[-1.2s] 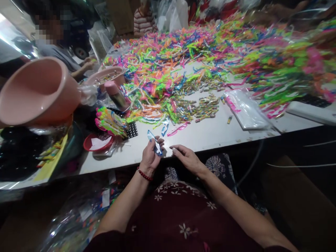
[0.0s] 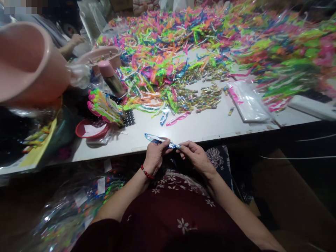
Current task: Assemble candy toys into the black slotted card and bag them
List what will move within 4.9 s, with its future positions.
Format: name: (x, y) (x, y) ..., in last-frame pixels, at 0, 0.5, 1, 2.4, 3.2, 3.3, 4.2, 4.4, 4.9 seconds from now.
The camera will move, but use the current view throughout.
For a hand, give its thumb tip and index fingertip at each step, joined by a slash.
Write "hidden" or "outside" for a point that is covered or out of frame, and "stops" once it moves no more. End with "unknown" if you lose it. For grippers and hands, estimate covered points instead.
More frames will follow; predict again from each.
blue and white plastic toy: (159, 141) (159, 141) (161, 138) (223, 105) stops
pink plastic toy: (177, 120) (177, 120) (177, 120) (183, 116) (173, 144) (172, 144) (177, 146) (178, 146) (174, 143)
small wrapped candy tube: (179, 146) (180, 147) (180, 144) (230, 119) stops
small wrapped candy tube: hidden hidden hidden (199, 110) (189, 134) (189, 136) (193, 139) (192, 140) (189, 138)
left hand: (171, 140)/(167, 139) (173, 140)/(168, 140) (175, 136)/(171, 138) (182, 119)/(181, 117) (187, 134)/(183, 138) (187, 135)/(183, 139) (192, 141)/(188, 145) (192, 143)/(188, 146) (188, 141)/(184, 144)
right hand: (180, 146)/(178, 147) (181, 146)/(180, 149) (182, 144)/(180, 144) (203, 110)/(200, 109) (189, 133)/(187, 131) (190, 134)/(187, 133) (195, 139)/(191, 137) (195, 142)/(191, 140) (190, 142)/(183, 142)

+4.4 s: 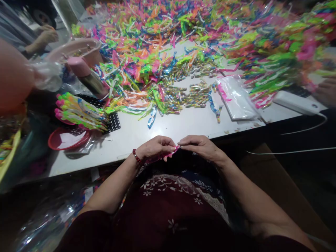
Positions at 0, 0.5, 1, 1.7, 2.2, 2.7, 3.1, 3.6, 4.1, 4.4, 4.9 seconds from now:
pink plastic toy: (164, 155) (160, 152) (188, 120) stops
blue and white plastic toy: (152, 118) (152, 118) (153, 112) (147, 128) (151, 131) (153, 133) (155, 134) (156, 133) (157, 129) (161, 129) (191, 103)
small wrapped candy tube: (180, 146) (175, 145) (192, 131) (210, 116) stops
small wrapped candy tube: hidden hidden hidden (171, 129) (171, 138) (173, 140) (173, 140) (175, 142) (173, 141) (174, 139) (199, 117)
left hand: (179, 149)/(176, 152) (175, 148)/(171, 151) (154, 120)/(152, 118) (154, 127)/(149, 129) (163, 131)/(158, 130) (166, 133)/(161, 133) (167, 134)/(161, 133) (169, 134)/(164, 134) (169, 132)/(166, 132) (170, 132)/(169, 138) (162, 108)/(160, 112)
right hand: (182, 148)/(178, 145) (177, 149)/(170, 149) (193, 118)/(192, 115) (170, 127)/(171, 125) (172, 141)/(170, 138) (174, 141)/(172, 140) (175, 141)/(173, 140) (176, 142)/(174, 142) (173, 140)/(172, 141) (172, 141)/(170, 141) (195, 116)/(194, 118)

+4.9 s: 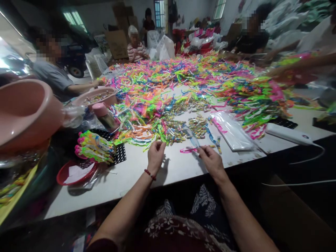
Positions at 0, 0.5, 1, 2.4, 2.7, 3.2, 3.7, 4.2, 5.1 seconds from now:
green and white plastic toy: hidden (151, 132) (152, 168) (159, 170) (159, 170) (160, 171) (161, 172) (162, 172) (195, 136)
small wrapped candy tube: hidden hidden (173, 146) (178, 178) (178, 179) (178, 177) (180, 178) (181, 178) hidden
left hand: (166, 142)/(164, 145) (159, 130)/(155, 130) (156, 155)/(158, 154) (170, 168)/(166, 170) (170, 167)/(166, 169) (172, 168)/(168, 168) (174, 170)/(170, 170) (174, 170)/(170, 169) (165, 153)/(164, 154)
right hand: (197, 149)/(196, 150) (178, 138)/(176, 138) (174, 148)/(172, 147) (177, 177)/(175, 173) (178, 180)/(176, 175) (180, 178)/(179, 174) (181, 179)/(181, 175) (182, 179)/(182, 176) (197, 146)/(198, 142)

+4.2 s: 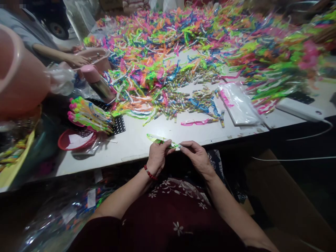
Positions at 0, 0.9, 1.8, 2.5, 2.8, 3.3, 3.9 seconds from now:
green and white plastic toy: (161, 141) (200, 104) (193, 101) stops
yellow-green plastic toy: hidden hidden (145, 122) (154, 128) (155, 129) (156, 131) (154, 128)
small wrapped candy tube: (180, 146) hidden (204, 116) stops
small wrapped candy tube: hidden hidden (172, 121) (170, 132) (172, 132) stops
left hand: (173, 139)/(170, 140) (165, 125)/(164, 126) (142, 105)/(138, 110) (161, 121)/(157, 125) (165, 121)/(162, 125) (167, 124)/(163, 128) (167, 126)/(163, 129)
right hand: (180, 147)/(181, 145) (200, 118)/(201, 114) (171, 122)/(170, 122) (170, 133)/(168, 134) (171, 134)/(170, 132) (173, 135)/(172, 132) (173, 136)/(170, 133)

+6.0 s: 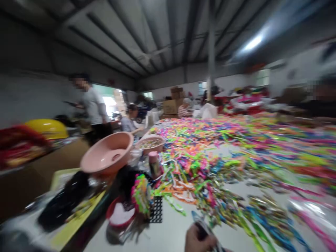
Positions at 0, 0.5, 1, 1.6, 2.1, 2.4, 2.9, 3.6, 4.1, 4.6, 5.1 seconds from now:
blue and white plastic toy: (202, 227) (194, 233) (201, 235) (203, 239) (205, 243) (206, 242) (207, 243) (262, 227) (273, 239) stops
green and white plastic toy: (176, 206) (176, 206) (176, 206) (176, 206) (176, 206) (176, 206) (176, 206) (176, 206) (183, 208) (203, 246) (199, 235)
small wrapped candy tube: (227, 247) outside outside outside outside outside outside hidden hidden hidden hidden
left hand: (213, 234)/(206, 230) (205, 233)/(200, 234) (215, 244)/(206, 238) (217, 248)/(209, 244) (218, 251)/(211, 251) outside outside (187, 222)/(189, 218) (184, 211)/(186, 211) (204, 224)/(197, 224) (214, 241)/(205, 241)

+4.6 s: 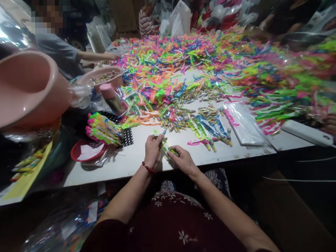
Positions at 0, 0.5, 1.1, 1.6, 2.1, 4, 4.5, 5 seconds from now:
green and white plastic toy: (163, 147) (160, 143) (162, 143) (164, 144) (164, 145) (206, 127) stops
small wrapped candy tube: (173, 151) (186, 150) (179, 153) (180, 154) (180, 156) hidden hidden hidden
small wrapped candy tube: hidden hidden hidden hidden hidden (179, 146) (182, 152) (181, 153)
left hand: (165, 135)/(160, 137) (171, 142)/(165, 144) (174, 144)/(169, 144) (176, 146)/(171, 146) (177, 146)/(173, 147) unknown
right hand: (168, 151)/(168, 151) (180, 151)/(181, 144) (178, 155)/(177, 153) (180, 154)/(178, 155) (180, 153)/(179, 156) (176, 147)/(173, 142) (180, 153)/(178, 148) (182, 153)/(178, 152)

